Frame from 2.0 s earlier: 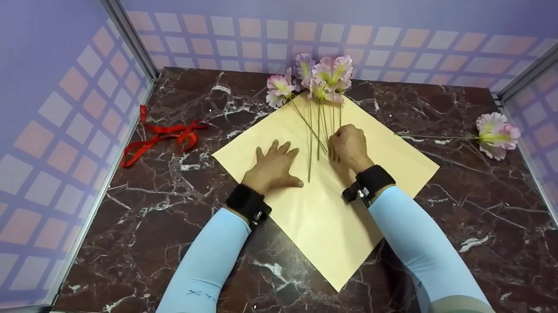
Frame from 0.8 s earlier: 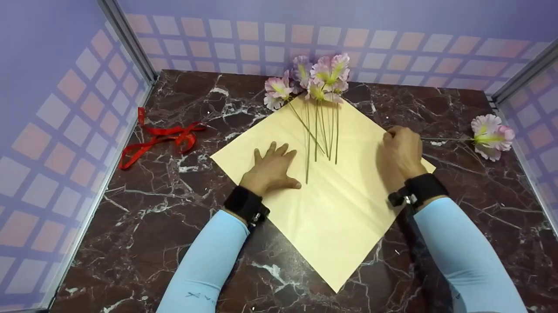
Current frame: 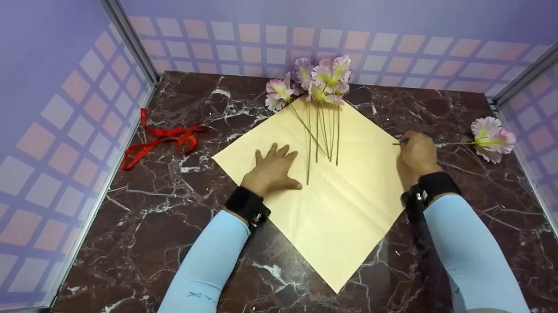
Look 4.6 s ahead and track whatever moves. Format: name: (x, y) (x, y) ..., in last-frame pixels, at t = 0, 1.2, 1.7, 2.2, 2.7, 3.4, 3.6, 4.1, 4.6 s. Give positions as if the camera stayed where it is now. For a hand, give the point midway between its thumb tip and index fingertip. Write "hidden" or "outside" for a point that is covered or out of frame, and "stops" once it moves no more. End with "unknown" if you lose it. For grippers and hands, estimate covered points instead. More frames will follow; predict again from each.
pink artificial flower: (482, 142) (425, 79) (342, 58) (327, 79) (325, 76) stops
right hand: (399, 139) (397, 129) (331, 127) (322, 142) (329, 140) (377, 184) (381, 189) (384, 203) (387, 186)

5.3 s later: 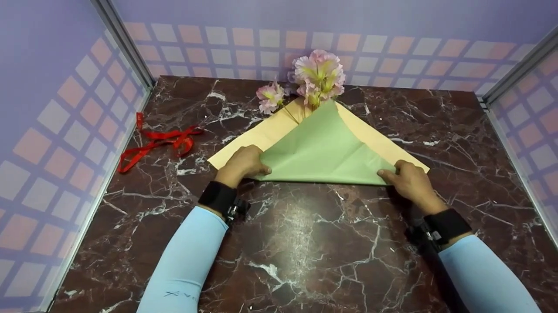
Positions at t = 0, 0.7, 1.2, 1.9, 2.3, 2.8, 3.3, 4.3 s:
left hand: (264, 164) (257, 169) (249, 174) (235, 178) (273, 179) (289, 179) stops
right hand: (385, 171) (383, 172) (382, 173) (383, 173) (383, 172) (364, 166) (323, 177) (332, 184)

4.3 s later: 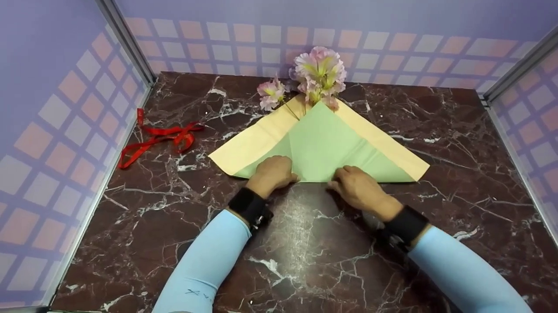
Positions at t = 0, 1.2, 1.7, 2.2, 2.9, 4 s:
left hand: (290, 174) (312, 177) (305, 176) (305, 177) (294, 164) (235, 163)
right hand: (332, 180) (328, 177) (372, 182) (393, 163) (317, 160) (317, 159)

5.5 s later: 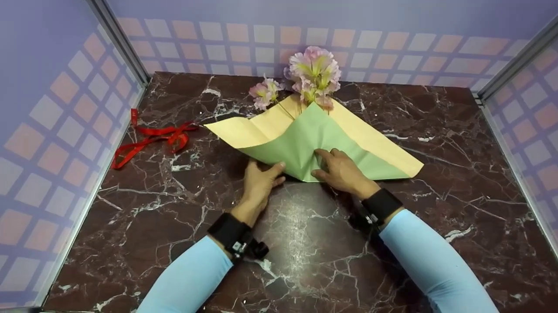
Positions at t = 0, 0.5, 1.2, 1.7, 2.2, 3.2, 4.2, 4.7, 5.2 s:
yellow and green wrapping paper: (314, 144) (314, 145) (321, 142) (332, 140) (335, 141) stops
left hand: (272, 154) (283, 162) (295, 164) (310, 150) (318, 158) (312, 162) (313, 168) stops
right hand: (311, 159) (308, 158) (309, 159) (320, 163) (340, 147) (349, 144) (356, 145) (350, 147) (372, 150)

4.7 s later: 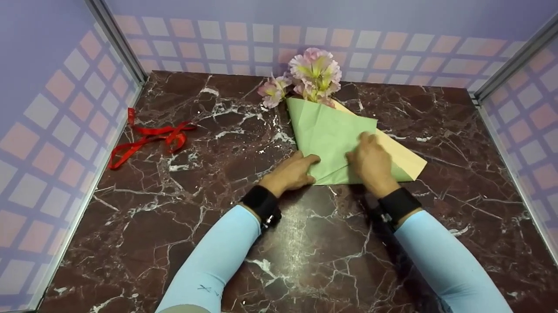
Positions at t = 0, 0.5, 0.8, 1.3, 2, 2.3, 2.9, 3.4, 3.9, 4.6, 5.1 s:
left hand: (315, 166) (314, 166) (313, 166) (308, 167) (303, 169) (301, 165) (299, 150) (291, 152) (281, 129) (296, 155) (280, 125)
right hand: (349, 147) (370, 150) (342, 151) (312, 170) (308, 167) (307, 165) (306, 168) (302, 175) stops

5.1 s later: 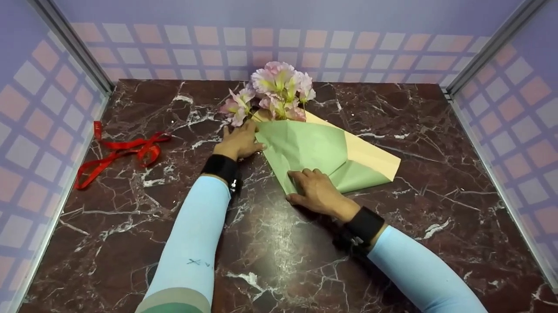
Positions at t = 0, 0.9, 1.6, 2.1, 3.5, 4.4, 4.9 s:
left hand: (259, 130) (278, 173) (285, 186) (292, 199) (300, 202) (300, 197) (306, 194)
right hand: (286, 181) (287, 184) (290, 187) (302, 198) (320, 202) (386, 172) (378, 170)

